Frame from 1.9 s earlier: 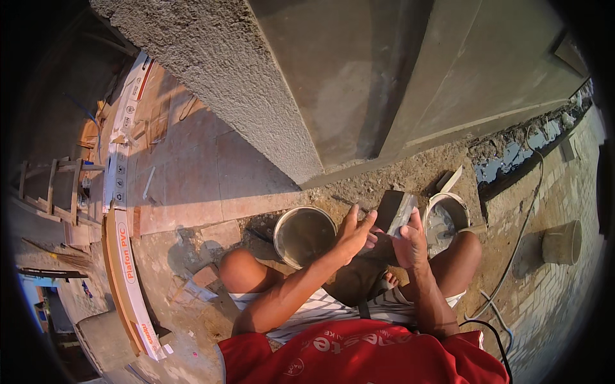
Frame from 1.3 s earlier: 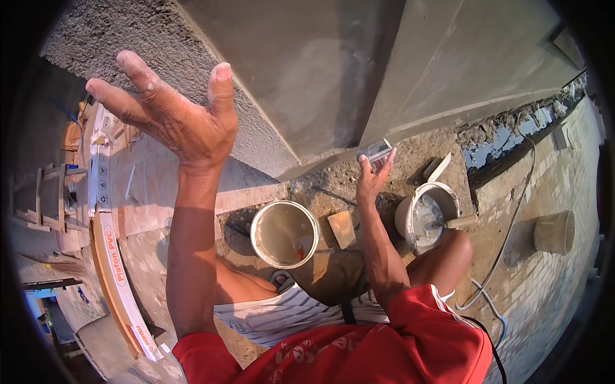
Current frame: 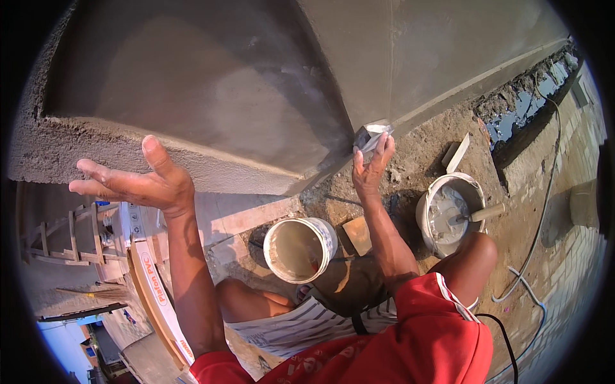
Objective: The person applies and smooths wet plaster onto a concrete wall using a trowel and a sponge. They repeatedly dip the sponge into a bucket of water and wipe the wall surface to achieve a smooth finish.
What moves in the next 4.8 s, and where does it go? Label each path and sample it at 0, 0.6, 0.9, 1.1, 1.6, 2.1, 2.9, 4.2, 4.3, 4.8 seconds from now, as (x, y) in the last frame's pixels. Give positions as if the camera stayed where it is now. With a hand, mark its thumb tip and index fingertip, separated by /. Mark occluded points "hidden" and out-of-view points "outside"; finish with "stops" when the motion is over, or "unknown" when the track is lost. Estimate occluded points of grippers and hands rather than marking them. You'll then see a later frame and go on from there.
grey plastering sponge block: (372, 135) (379, 119) (377, 133) (362, 58) outside (393, 80) (413, 150) hidden hidden outside
left hand: (153, 135)/(82, 159) (155, 140)/(86, 162) (155, 138)/(87, 158) (159, 140)/(90, 159) (167, 138)/(100, 151) (211, 214)/(179, 197) (289, 240)/(285, 236) unknown
right hand: (359, 151)/(388, 133) (364, 136)/(399, 113) (362, 141)/(391, 122) (337, 89)/(376, 49) (345, 14)/outside (374, 84)/(404, 55) (407, 156)/(427, 145) unknown

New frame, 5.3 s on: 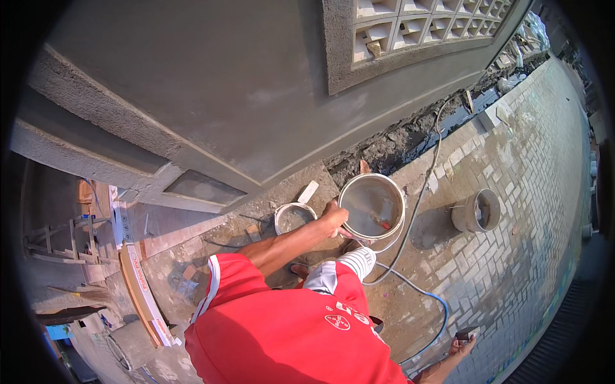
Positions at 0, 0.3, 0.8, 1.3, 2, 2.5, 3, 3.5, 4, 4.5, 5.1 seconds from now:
grey plastering sponge block: (465, 336) (477, 300) (488, 244) (489, 197) (496, 226) (486, 221) (461, 219) (443, 221) (436, 212) (433, 198) (413, 190)
white water bucket: (371, 206) (416, 200) (462, 203) (473, 218) (462, 229) (437, 210) (408, 191) (396, 189) (396, 190) (396, 188) (392, 186)
left hand: (346, 216)/(346, 205) (393, 208)/(387, 198) (442, 213)/(433, 202) (459, 234)/(447, 227) (450, 244)/(438, 236) (426, 223)/(416, 215) (399, 200)/(392, 191) (385, 198)/(380, 187) (389, 198)/(378, 194) (392, 197)/(377, 195) (393, 224)/(387, 221)
right hand: (468, 333)/(462, 331) (479, 282)/(474, 284) (486, 250)/(483, 253) (493, 194)/(487, 193) (499, 223)/(495, 222) (488, 217)/(484, 217) (464, 215)/(459, 217) (446, 216)/(444, 218) (441, 206)/(437, 209) (440, 192)/(433, 194) (420, 181)/(412, 186)

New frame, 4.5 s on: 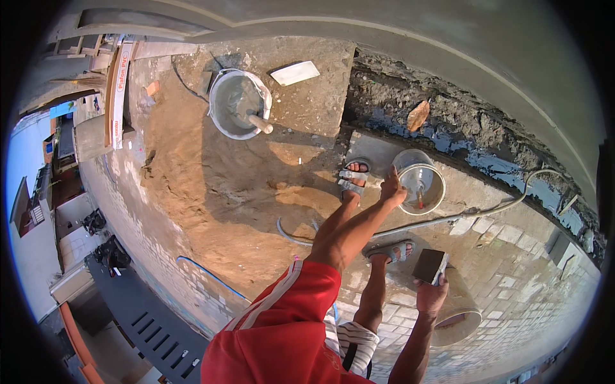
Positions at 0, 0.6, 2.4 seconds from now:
grey plastering sponge block: (430, 266) (408, 251) (240, 107)
left hand: (402, 188)/(390, 164) (337, 238)/(337, 223) (310, 179)/(326, 163)
right hand: (445, 276)/(437, 262) (432, 260)/(417, 241) (240, 105)/(247, 103)

